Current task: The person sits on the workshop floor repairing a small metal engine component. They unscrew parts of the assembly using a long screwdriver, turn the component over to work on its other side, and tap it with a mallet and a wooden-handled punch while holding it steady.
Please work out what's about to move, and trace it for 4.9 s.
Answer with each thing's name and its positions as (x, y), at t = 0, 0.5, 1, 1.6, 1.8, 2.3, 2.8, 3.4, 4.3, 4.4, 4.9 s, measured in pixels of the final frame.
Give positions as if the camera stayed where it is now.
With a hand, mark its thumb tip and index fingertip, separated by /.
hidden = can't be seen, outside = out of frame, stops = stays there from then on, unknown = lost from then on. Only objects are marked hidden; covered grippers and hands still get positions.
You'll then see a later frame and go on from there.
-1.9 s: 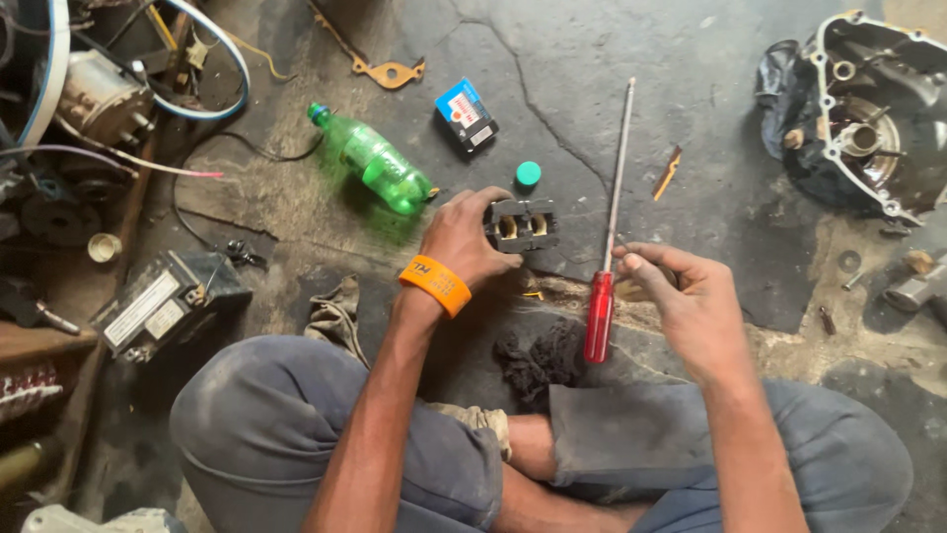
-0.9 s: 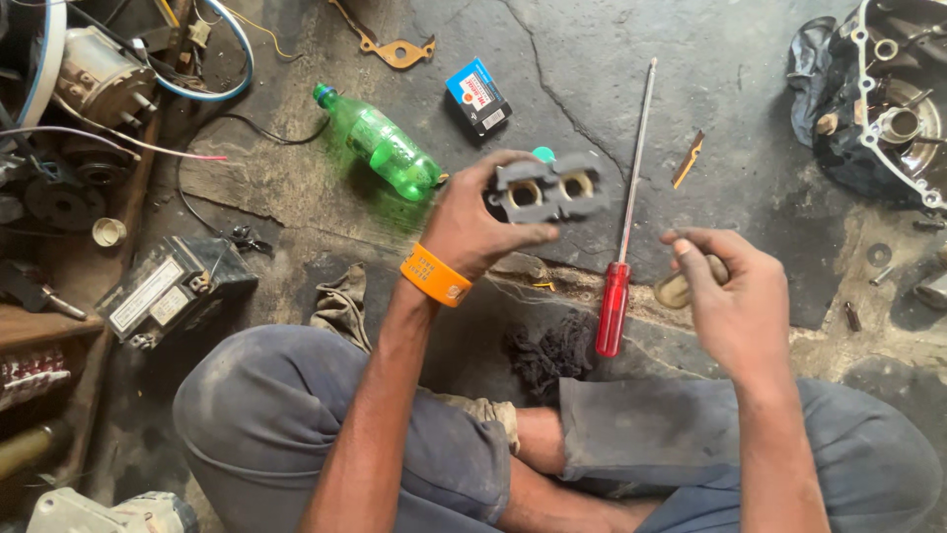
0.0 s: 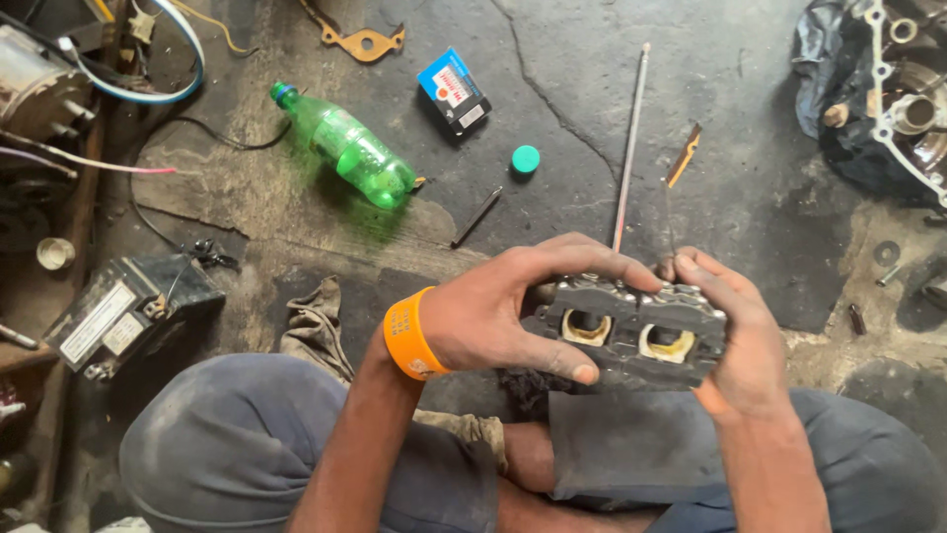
black metal component with two openings: (633, 329) (630, 332) (631, 331) (631, 319) (633, 316) (612, 288) (561, 237) (563, 242) (565, 244) (565, 244) (576, 245)
wooden-handled screwdriver: (673, 244) (682, 249) (687, 251) (679, 244) (679, 241) (706, 311) (710, 293) (693, 294) (696, 299) (695, 299) (673, 305)
left hand: (593, 387)/(638, 289) (589, 387)/(640, 292) (590, 388)/(640, 294) (583, 400)/(641, 276) (584, 399)/(641, 273) (592, 361)/(624, 251) (549, 283)/(568, 201) (548, 282)/(571, 207) (548, 281)/(571, 205) (548, 281)/(573, 205) (567, 265)/(564, 213)
right hand: (691, 263)/(673, 279) (703, 261)/(682, 280) (705, 262)/(685, 279) (699, 253)/(677, 264) (700, 253)/(675, 262) (710, 257)/(690, 249) (671, 283)/(675, 260) (655, 283)/(657, 271) (660, 284)/(661, 277) (660, 286)/(661, 278) (637, 295)/(641, 290)

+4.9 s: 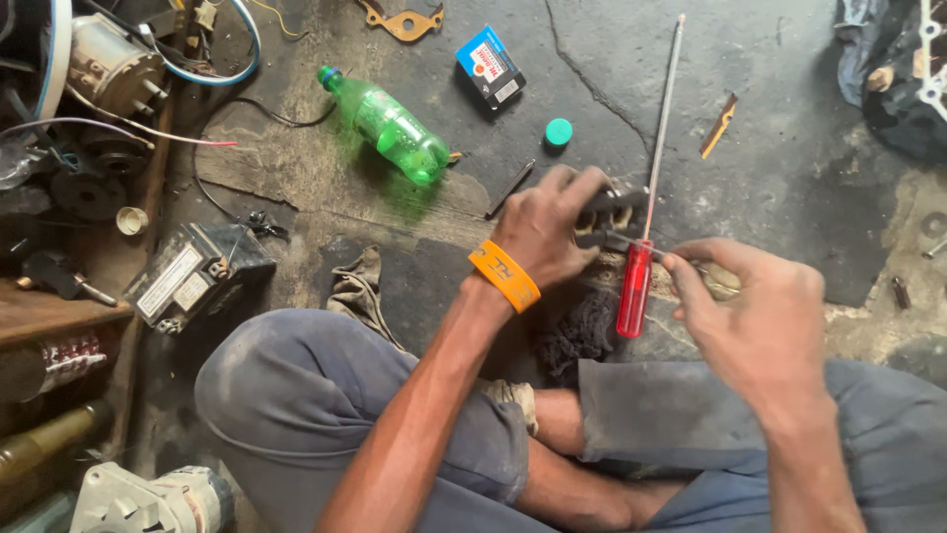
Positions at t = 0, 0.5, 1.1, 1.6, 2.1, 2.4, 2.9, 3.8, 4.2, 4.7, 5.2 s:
black metal component with two openings: (610, 216) (605, 205) (597, 189) (608, 192) (601, 222) (601, 234) (599, 232) (597, 234) (597, 235) (600, 240) (595, 233)
wooden-handled screwdriver: (707, 269) (641, 253) (719, 238) (750, 219) (798, 202) (778, 208) (716, 226) (679, 245) (672, 250) (637, 269) (642, 222)
left hand: (600, 236)/(598, 184) (597, 227)/(591, 176) (588, 213)/(581, 161) (604, 222)/(587, 159) (611, 191)/(556, 192) (597, 183)/(557, 212) (582, 180)/(552, 206) (581, 182)/(548, 207) (581, 187)/(549, 210) (615, 257)/(622, 230) (617, 240)/(619, 222)
right hand: (672, 259)/(675, 256) (639, 256)/(647, 251) (677, 236)/(704, 194) (710, 211)/(742, 184) (779, 185)/(793, 172) (753, 196)/(770, 180) (687, 215)/(702, 188) (644, 238)/(665, 214) (635, 249)/(656, 215) (605, 276)/(604, 232) (636, 229)/(663, 210)

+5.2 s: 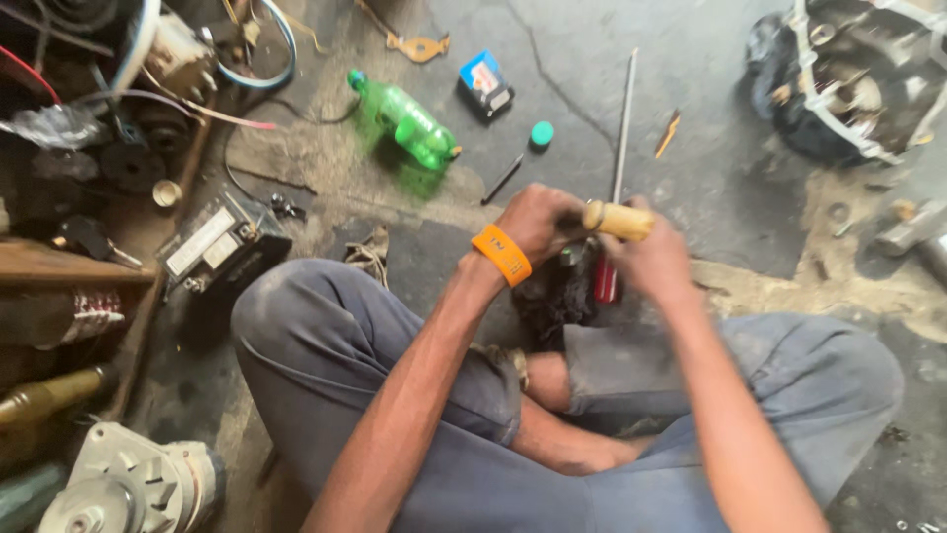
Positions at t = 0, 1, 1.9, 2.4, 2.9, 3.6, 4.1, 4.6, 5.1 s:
black metal component with two openings: (571, 228) (576, 219) (572, 225) (569, 224) (572, 218) (569, 216) (565, 210) (579, 197) (563, 185)
wooden-handled screwdriver: (610, 218) (612, 190) (600, 198) (597, 195) (600, 195) (591, 191) (589, 194) (605, 191) (599, 192)
long red-handled screwdriver: (617, 179) (736, 208) (664, 191) (685, 134) (600, 186) (669, 207) (681, 195) (626, 180) (626, 180)
left hand: (590, 233)/(591, 218) (591, 220)/(603, 203) (583, 230)/(590, 214) (585, 225)/(590, 213) (584, 225)/(591, 212) (587, 218)/(577, 210) (581, 237)/(584, 205) (623, 220)/(597, 166) (581, 203)/(605, 173)
right hand: (605, 233)/(627, 217) (683, 297)/(681, 254) (672, 306)/(694, 258) (660, 311)/(692, 264) (633, 301)/(649, 261) (661, 279)/(671, 238) (656, 274)/(690, 231) (913, 275)/(910, 262) (885, 295)/(938, 274)

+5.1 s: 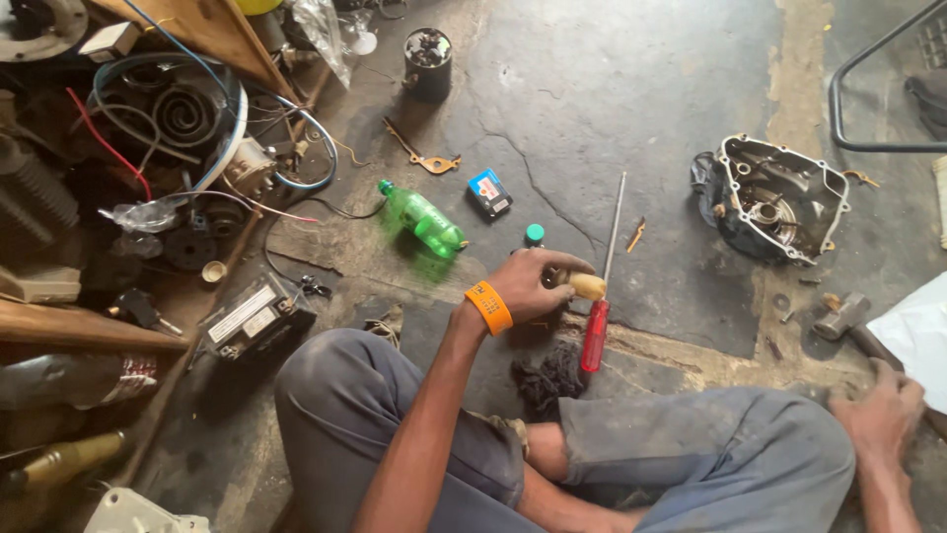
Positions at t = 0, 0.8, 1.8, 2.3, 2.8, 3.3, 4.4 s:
black metal component with two openings: (553, 278) (568, 289) (576, 297) stops
wooden-handled screwdriver: (583, 284) (599, 271) (606, 271) (600, 283) (606, 282) (601, 284) (594, 287)
hammer with wooden handle: (873, 349) (842, 355) (615, 349) (570, 325) (598, 316) (637, 317) (579, 367)
left hand: (569, 293)/(588, 270) (573, 295)/(579, 278) (577, 294)/(584, 285) (583, 300)/(591, 294) (568, 296)/(579, 292) (567, 303)/(579, 297) (565, 294)/(564, 291)
right hand: (836, 381)/(875, 362) (828, 356)/(866, 350) (665, 396)/(669, 350) (634, 353)/(647, 305) (655, 340)/(673, 292) (669, 332)/(682, 277) (617, 341)/(635, 298)

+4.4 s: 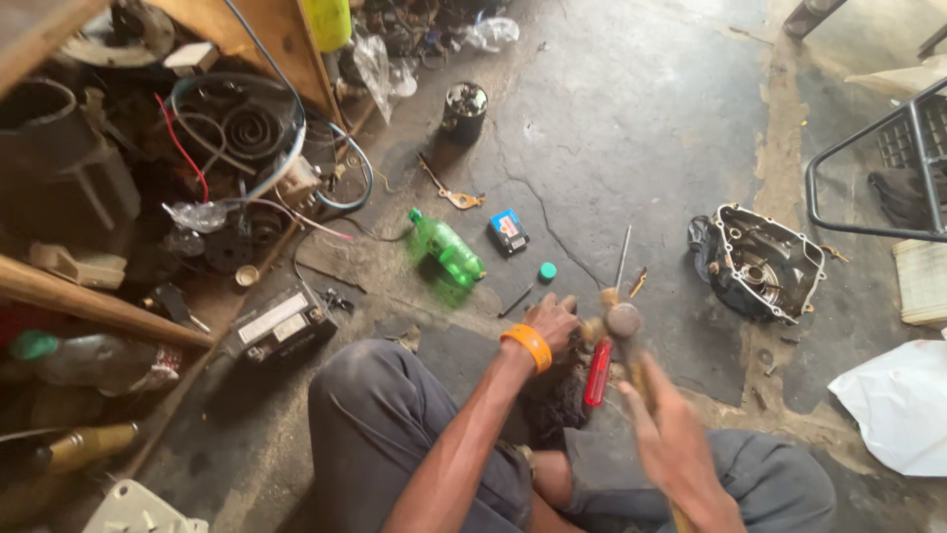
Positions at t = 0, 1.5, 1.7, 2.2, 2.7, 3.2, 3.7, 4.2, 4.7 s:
black metal component with two openings: (576, 339) (581, 351) (582, 351) (576, 352) (576, 350) (570, 340) (582, 330) (571, 347) (544, 345)
wooden-handled screwdriver: (595, 330) (617, 345) (617, 344) (610, 343) (606, 341) (607, 315) (669, 351) (651, 373) (641, 379)
hammer with wooden handle: (639, 373) (683, 383) (765, 394) (728, 406) (653, 399) (680, 395) (640, 405) (615, 386) (615, 386)
left hand: (567, 334)/(566, 331) (556, 352)/(563, 331) (557, 345)/(564, 328) (554, 349)/(562, 330) (557, 347)/(563, 327) (559, 360)/(554, 328) (584, 349)/(601, 315) (601, 335)/(587, 288) (566, 310)/(546, 312)
right hand: (626, 378)/(645, 339) (680, 403)/(687, 380) (751, 409)/(755, 378) (690, 414)/(708, 396) (648, 411)/(642, 406) (675, 375)/(667, 376) (664, 371)/(677, 360) (647, 376)/(635, 362) (626, 392)/(622, 359)

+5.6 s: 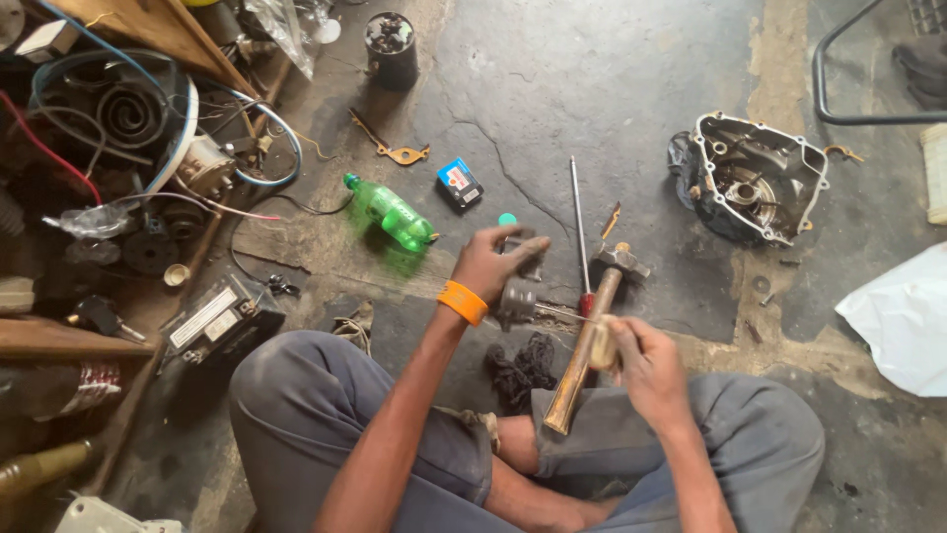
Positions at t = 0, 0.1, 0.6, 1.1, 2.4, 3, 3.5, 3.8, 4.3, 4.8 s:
black metal component with two openings: (519, 287) (529, 293) (512, 283) (503, 285) (516, 277) (511, 289) (520, 321) (531, 326) (545, 317) (517, 291)
wooden-handled screwdriver: (604, 338) (598, 349) (612, 320) (595, 314) (601, 331) (601, 327) (570, 402) (586, 406) (571, 411) (607, 346)
left hand: (543, 249)/(536, 243) (560, 261)/(551, 239) (534, 238)/(522, 233) (517, 229)/(515, 240) (542, 239)/(529, 229) (532, 241)/(532, 256) (555, 284)/(546, 302) (566, 288)/(562, 305) (591, 294)/(599, 283) (541, 247)/(544, 261)
right hand: (615, 325)/(600, 329) (608, 328)/(595, 359) (623, 334)/(606, 327) (614, 326)/(594, 306) (615, 339)/(597, 349) (577, 355)/(595, 310) (541, 385)/(549, 385) (556, 384)/(563, 410) (582, 366)/(595, 398) (589, 353)/(585, 333)

